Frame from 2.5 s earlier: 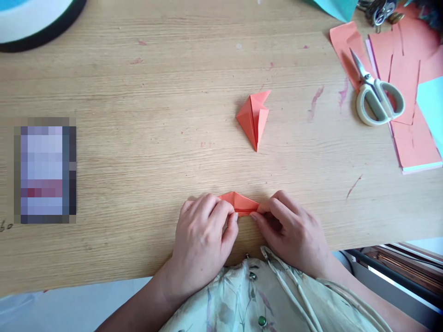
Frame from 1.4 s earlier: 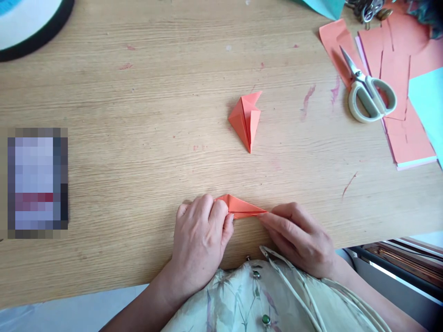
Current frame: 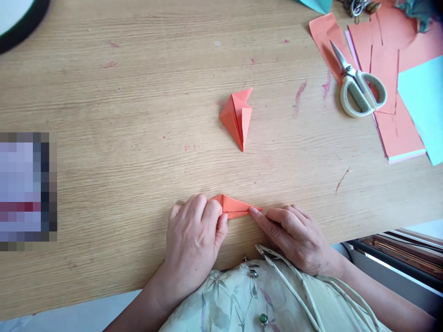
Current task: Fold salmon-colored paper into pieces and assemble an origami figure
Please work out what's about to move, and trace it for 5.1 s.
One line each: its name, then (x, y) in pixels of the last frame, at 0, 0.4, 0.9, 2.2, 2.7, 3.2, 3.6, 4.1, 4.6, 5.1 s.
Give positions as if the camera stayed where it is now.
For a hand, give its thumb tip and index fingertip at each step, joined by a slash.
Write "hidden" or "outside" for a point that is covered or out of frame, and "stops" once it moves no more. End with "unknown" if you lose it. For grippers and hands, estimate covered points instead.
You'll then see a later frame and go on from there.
left hand: (221, 212)/(217, 222) (221, 213)/(218, 221) (225, 216)/(226, 218) (223, 212)/(221, 220) (222, 212)/(221, 221) (222, 210)/(220, 219) (226, 212)/(221, 220) (215, 215)/(218, 222) (215, 214)/(211, 225) (201, 228)/(213, 219)
right hand: (269, 225)/(250, 209) (263, 216)/(258, 211) (260, 213)/(257, 215) (263, 224)/(245, 218) (263, 226)/(248, 219) (270, 229)/(254, 215) (258, 238)/(236, 224) (254, 229)/(234, 222) (251, 228)/(230, 221) (251, 227)/(231, 219)

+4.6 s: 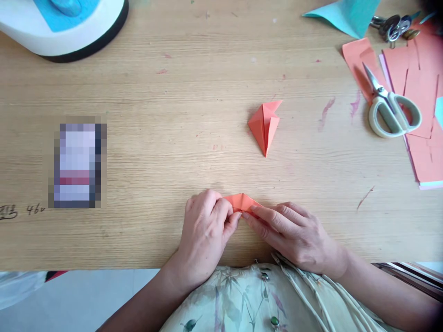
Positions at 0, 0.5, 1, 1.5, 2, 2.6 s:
left hand: (233, 210)/(228, 220) (219, 221)/(231, 214) (225, 232)/(238, 216) (222, 233)/(238, 215) (215, 237)/(230, 218) (230, 238)/(242, 219)
right hand: (268, 228)/(247, 219) (267, 227)/(248, 218) (268, 230)/(248, 220) (270, 234)/(247, 219) (269, 234)/(247, 218) (275, 238)/(250, 222)

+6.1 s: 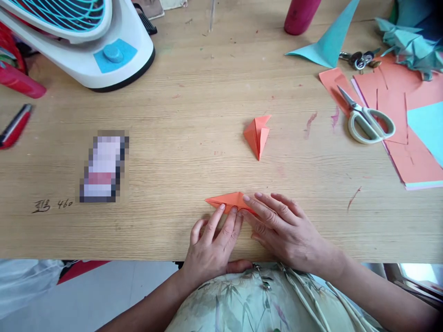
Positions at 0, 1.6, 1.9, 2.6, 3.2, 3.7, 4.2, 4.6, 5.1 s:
long narrow folded salmon paper: (237, 202) (239, 200) (240, 203) (236, 196) (233, 199) (241, 205) (246, 209) (255, 201) (263, 196)
left hand: (256, 266)/(242, 215) (247, 253)/(242, 213) (242, 247)/(240, 213) (244, 230)/(244, 206) (227, 207)/(240, 197) (235, 210)/(242, 198) (231, 210)/(244, 204) (243, 206)/(249, 204) (249, 204)/(255, 201)

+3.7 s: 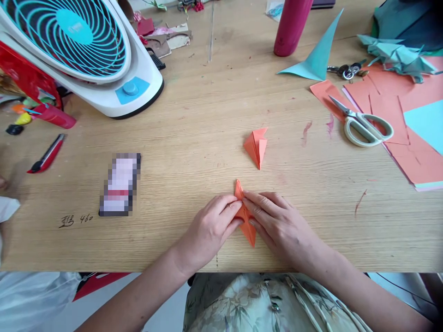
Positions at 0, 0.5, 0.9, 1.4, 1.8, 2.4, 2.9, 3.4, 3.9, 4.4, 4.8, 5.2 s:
long narrow folded salmon paper: (245, 213) (250, 217) (258, 208) (266, 204) (264, 201) (265, 201) (262, 201) stops
left hand: (239, 219)/(245, 206) (236, 219)/(248, 213) (246, 214)/(252, 212) (252, 212)/(258, 209) (250, 212)/(258, 207) (245, 214)/(253, 212) (247, 212)/(251, 213) (238, 207)/(241, 209) (242, 205)/(242, 209) (233, 202)/(236, 208) (231, 201)/(234, 205) (233, 202)/(234, 204)
right hand: (250, 218)/(240, 206) (250, 243)/(244, 204) (266, 220)/(252, 208) (265, 219)/(260, 212) (264, 217)/(257, 213) (272, 220)/(259, 217) (269, 218)/(260, 213) (267, 211)/(261, 212) (266, 209)/(261, 212) (264, 208)/(264, 211) stops

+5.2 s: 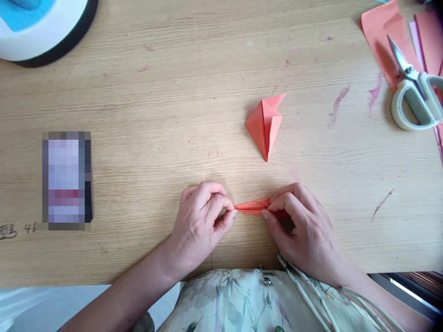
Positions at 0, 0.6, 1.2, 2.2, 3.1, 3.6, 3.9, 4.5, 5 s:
left hand: (230, 206)/(231, 210) (226, 208)/(230, 212) (219, 227)/(241, 213) (231, 232)/(244, 210) (235, 234)/(245, 211) (260, 266)/(263, 213) (261, 261)/(263, 212) (259, 257)/(264, 212) (260, 254)/(260, 216)
right hand: (269, 209)/(274, 217) (268, 208)/(275, 219) (269, 208)/(274, 219) (269, 208)/(274, 217) (269, 208)/(275, 219) (272, 211)/(273, 217) (283, 221)/(277, 220) (281, 212)/(278, 217) (275, 215)/(270, 218)

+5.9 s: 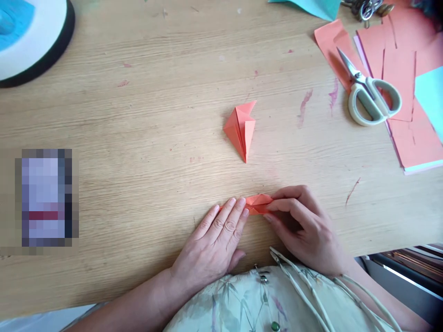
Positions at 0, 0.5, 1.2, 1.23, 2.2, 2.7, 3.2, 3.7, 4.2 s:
long narrow folded salmon paper: (253, 204) (251, 204) (253, 205) (254, 205) (254, 202) (254, 203) (253, 203) (244, 207) (242, 209)
left hand: (245, 247)/(247, 210) (246, 247)/(247, 210) (244, 245)/(247, 210) (244, 245)/(247, 210) (243, 245)/(250, 212) (245, 243)/(252, 211) (245, 243)/(251, 212) (227, 233)/(245, 213) (225, 227)/(241, 213)
right hand: (269, 214)/(265, 210) (258, 212)/(261, 214) (277, 216)/(267, 213) (278, 221)/(266, 215) (274, 226)/(255, 215) (284, 237)/(264, 224) (285, 231)/(262, 220) (274, 228)/(258, 217) (260, 224)/(241, 208)

